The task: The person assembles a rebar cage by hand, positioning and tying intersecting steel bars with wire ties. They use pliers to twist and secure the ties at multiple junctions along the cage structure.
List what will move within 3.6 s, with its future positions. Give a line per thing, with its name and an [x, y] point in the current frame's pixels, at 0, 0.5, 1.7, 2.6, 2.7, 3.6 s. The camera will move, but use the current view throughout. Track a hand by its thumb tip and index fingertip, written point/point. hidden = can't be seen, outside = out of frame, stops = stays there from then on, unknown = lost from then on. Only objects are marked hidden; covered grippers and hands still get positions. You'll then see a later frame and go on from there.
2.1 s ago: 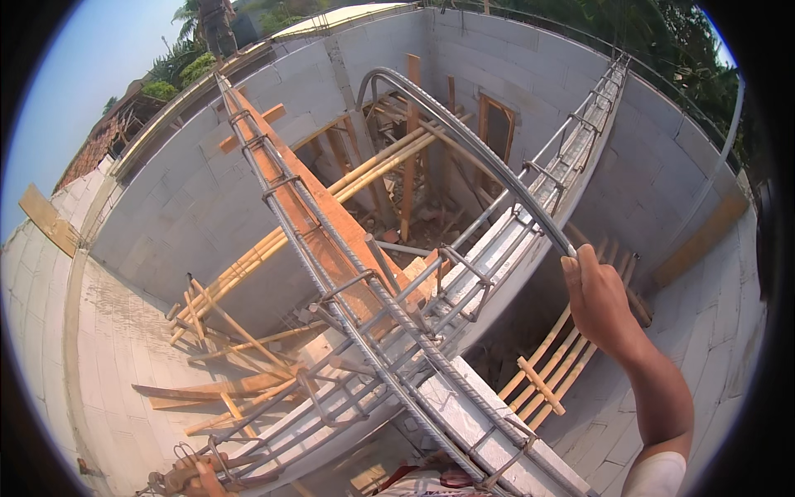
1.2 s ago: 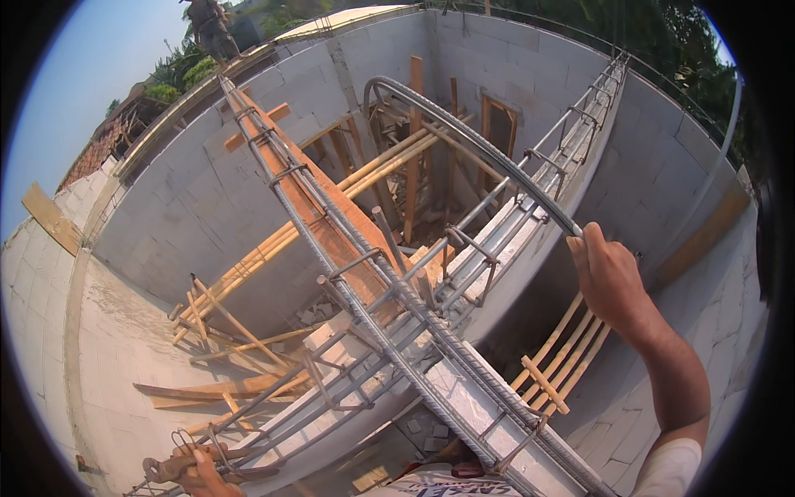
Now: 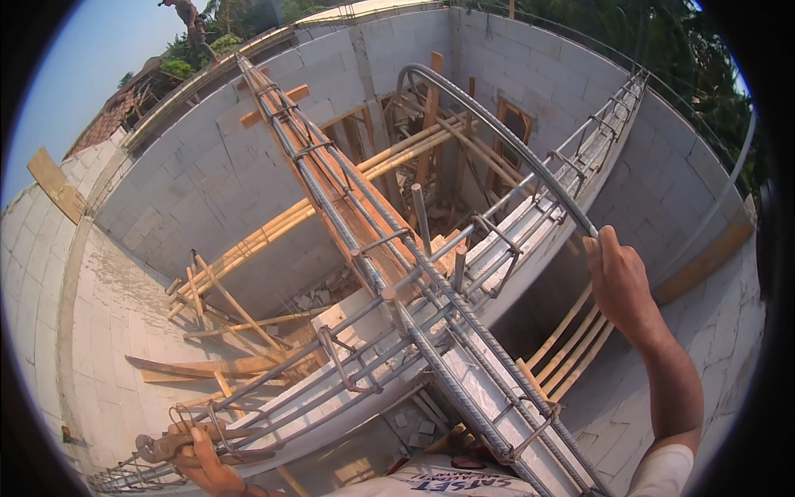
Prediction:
rusty steel pliers: [180, 446] [178, 448] [181, 448] [209, 402] [209, 389] [202, 401]
hooked rebar with white-stained tip: [534, 162] [533, 159] [534, 155] [525, 135] [516, 125] [144, 59]
hooked steel rebar: [530, 166] [529, 163] [529, 158] [523, 141] [512, 133] [149, 81]
left hand: [186, 430]/[183, 423] [186, 432]/[183, 431] [188, 433]/[173, 422] [219, 409]/[220, 403] [218, 403]/[219, 400] [191, 398]/[202, 386]
right hand: [590, 243]/[603, 254] [592, 242]/[605, 254] [591, 243]/[606, 256] [602, 204]/[612, 210] [597, 188]/[607, 194] [519, 161]/[586, 231]

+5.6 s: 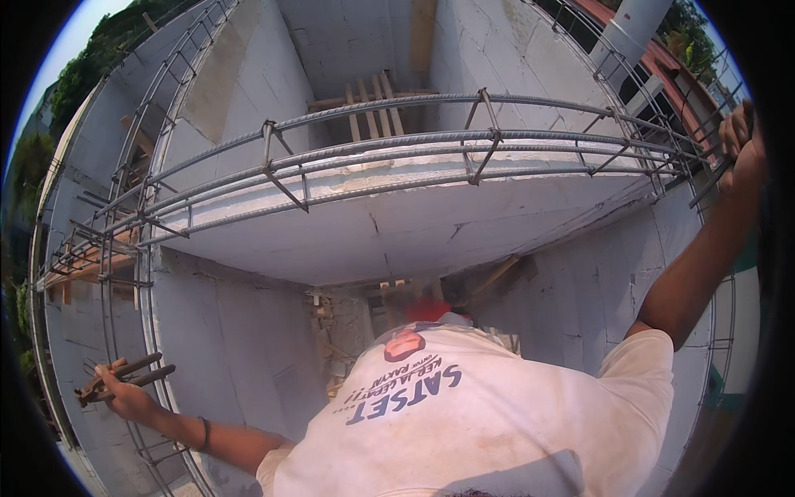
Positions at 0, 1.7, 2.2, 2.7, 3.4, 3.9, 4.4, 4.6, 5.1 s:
rusty steel pliers: [114, 378] hidden hidden [704, 344] [567, 101] [559, 110] [557, 108] [556, 108] [578, 71]
hooked rebar with white-stained tip: [733, 152] [704, 264] [716, 281] [710, 302] [701, 296] [710, 246] [705, 203] [702, 205] [707, 229]
hooked steel rebar: [728, 159] [699, 255] [711, 265] [700, 289] [692, 287] [703, 237] [702, 192] [697, 196] [699, 214]

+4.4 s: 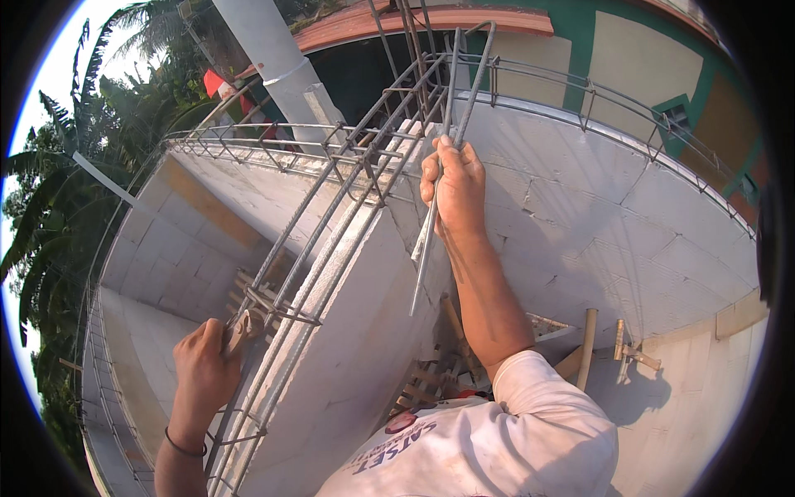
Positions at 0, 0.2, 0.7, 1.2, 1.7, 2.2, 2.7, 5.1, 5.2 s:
rusty steel pliers: [237, 333] [238, 334] [198, 312] [289, 152] [360, 202] [366, 185] [352, 182] [285, 146] [286, 152]
hooked rebar with white-stained tip: [465, 124] [463, 137] [493, 155] [476, 129] [333, 157] [333, 143] [389, 150] [512, 124] [512, 128]
hooked steel rebar: [447, 124] [446, 139] [464, 162] [429, 141] [330, 167] [344, 147] [383, 165] [476, 128] [476, 133]
left hand: [230, 348]/[219, 347] [231, 349]/[218, 348] [204, 320]/[188, 327] [344, 137]/[340, 157] [323, 159]/[343, 166] [362, 197]/[366, 194] [387, 206]/[379, 208] [305, 129]/[295, 136] [304, 133]/[292, 137]
right hand: [445, 137]/[435, 145] [443, 160]/[430, 167] [461, 216]/[446, 219] [405, 258]/[404, 254] [340, 287]/[350, 275] [356, 285]/[365, 276] [375, 276]/[374, 265] [464, 199]/[459, 199] [466, 201]/[461, 199]

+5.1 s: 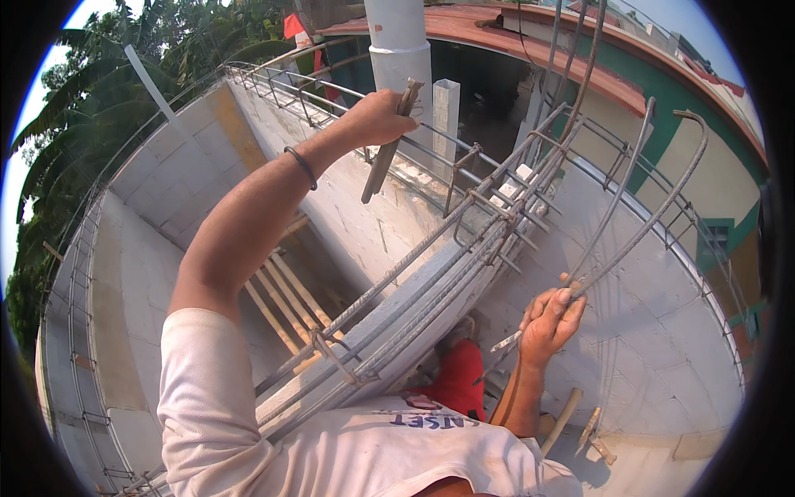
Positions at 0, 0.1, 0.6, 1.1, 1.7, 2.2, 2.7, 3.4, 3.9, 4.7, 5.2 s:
hooked rebar with white-stained tip: [640, 236] [638, 240] [631, 248] [604, 124] [625, 207] [656, 221] [690, 140] [615, 104] [589, 94] [570, 114] [565, 115]
hooked steel rebar: [606, 221] [604, 226] [602, 231] [574, 120] [598, 204] [573, 158] outside [447, 152] [442, 170] [457, 132] [463, 131]
bundle of tie wires: hidden hidden [352, 67] [585, 162] [581, 212] [594, 114] outside [398, 195] [409, 230] [437, 165] [447, 167]
left hand: [415, 125]/[397, 126] [413, 129]/[393, 125] [360, 99]/[337, 102] [608, 202]/[574, 216] [606, 241]/[582, 251] [609, 143]/[582, 167] outside [409, 210]/[382, 214] [418, 240]/[400, 246] [445, 177]/[420, 190] [453, 179]/[427, 192]
right hand: [568, 289]/[557, 280] [568, 291]/[558, 281] [576, 291]/[561, 279] [500, 284]/[510, 261] [702, 212]/[667, 188] [737, 157]/[713, 154] unknown

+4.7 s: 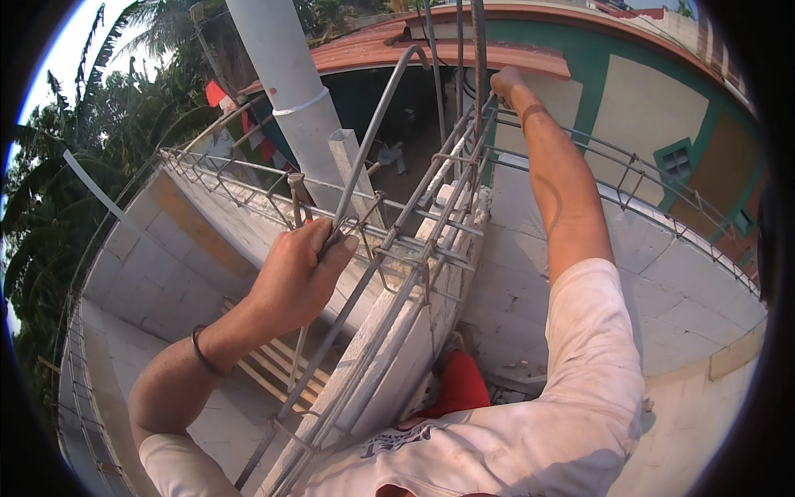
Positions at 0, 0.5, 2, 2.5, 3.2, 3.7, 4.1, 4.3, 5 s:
hooked rebar with white-stained tip: [486, 109] [482, 112] [481, 118] [481, 115] [485, 119] [484, 124] [466, 137] [477, 130] [484, 118]
hooked steel rebar: [349, 193] [355, 189] [445, 199] [402, 176] [396, 176] [399, 180] [387, 178] [390, 194] [404, 187]
bundle of tie wires: [339, 232] [349, 230] [411, 219] [397, 204] [389, 204] [392, 203] [380, 204] [385, 218] [386, 222]
left hand: [349, 242]/[331, 261] [358, 240]/[338, 260] [406, 228]/[390, 218] [403, 223]/[392, 221] [401, 223]/[389, 221] [407, 223]/[398, 220] [395, 226]/[390, 221] [397, 236]/[396, 226] [398, 234]/[386, 231]

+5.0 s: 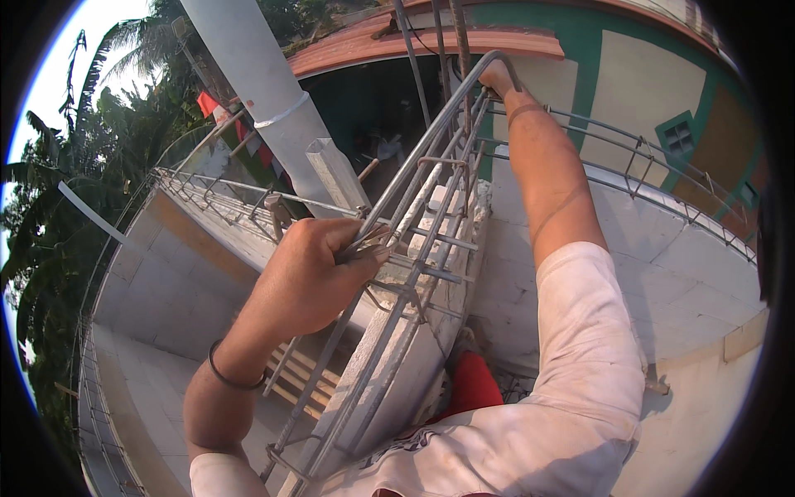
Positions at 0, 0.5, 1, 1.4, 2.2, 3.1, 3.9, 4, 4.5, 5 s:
hooked rebar with white-stained tip: [478, 106] [479, 107] [510, 98] [524, 81] [543, 77] [489, 81] [494, 85] [507, 100] [493, 109] [485, 112]
hooked steel rebar: [385, 201] [329, 172] [305, 151] [326, 141] [371, 133] [351, 146] [355, 156] [374, 160] [362, 159] [356, 147]
bundle of tie wires: [368, 242] [322, 224] [315, 184] [371, 35] hidden hidden hidden hidden hidden hidden
left hand: [381, 256]/[370, 252] [344, 238]/[341, 232] [335, 188]/[326, 195] [391, 62]/[348, 74] [460, 14]/[409, 21] [452, 11]/[410, 14] [456, 14]/[422, 18] [461, 18]/[429, 20] [453, 14]/[421, 16] [455, 13]/[409, 11]
right hand: [481, 77]/[480, 76] [483, 74]/[482, 76] [529, 51]/[535, 55] [557, 35]/[565, 40] [592, 36]/[604, 39] [516, 29]/[518, 31] [518, 29]/[521, 32] [514, 37]/[517, 39] [495, 66]/[494, 73] [489, 74]/[492, 77]

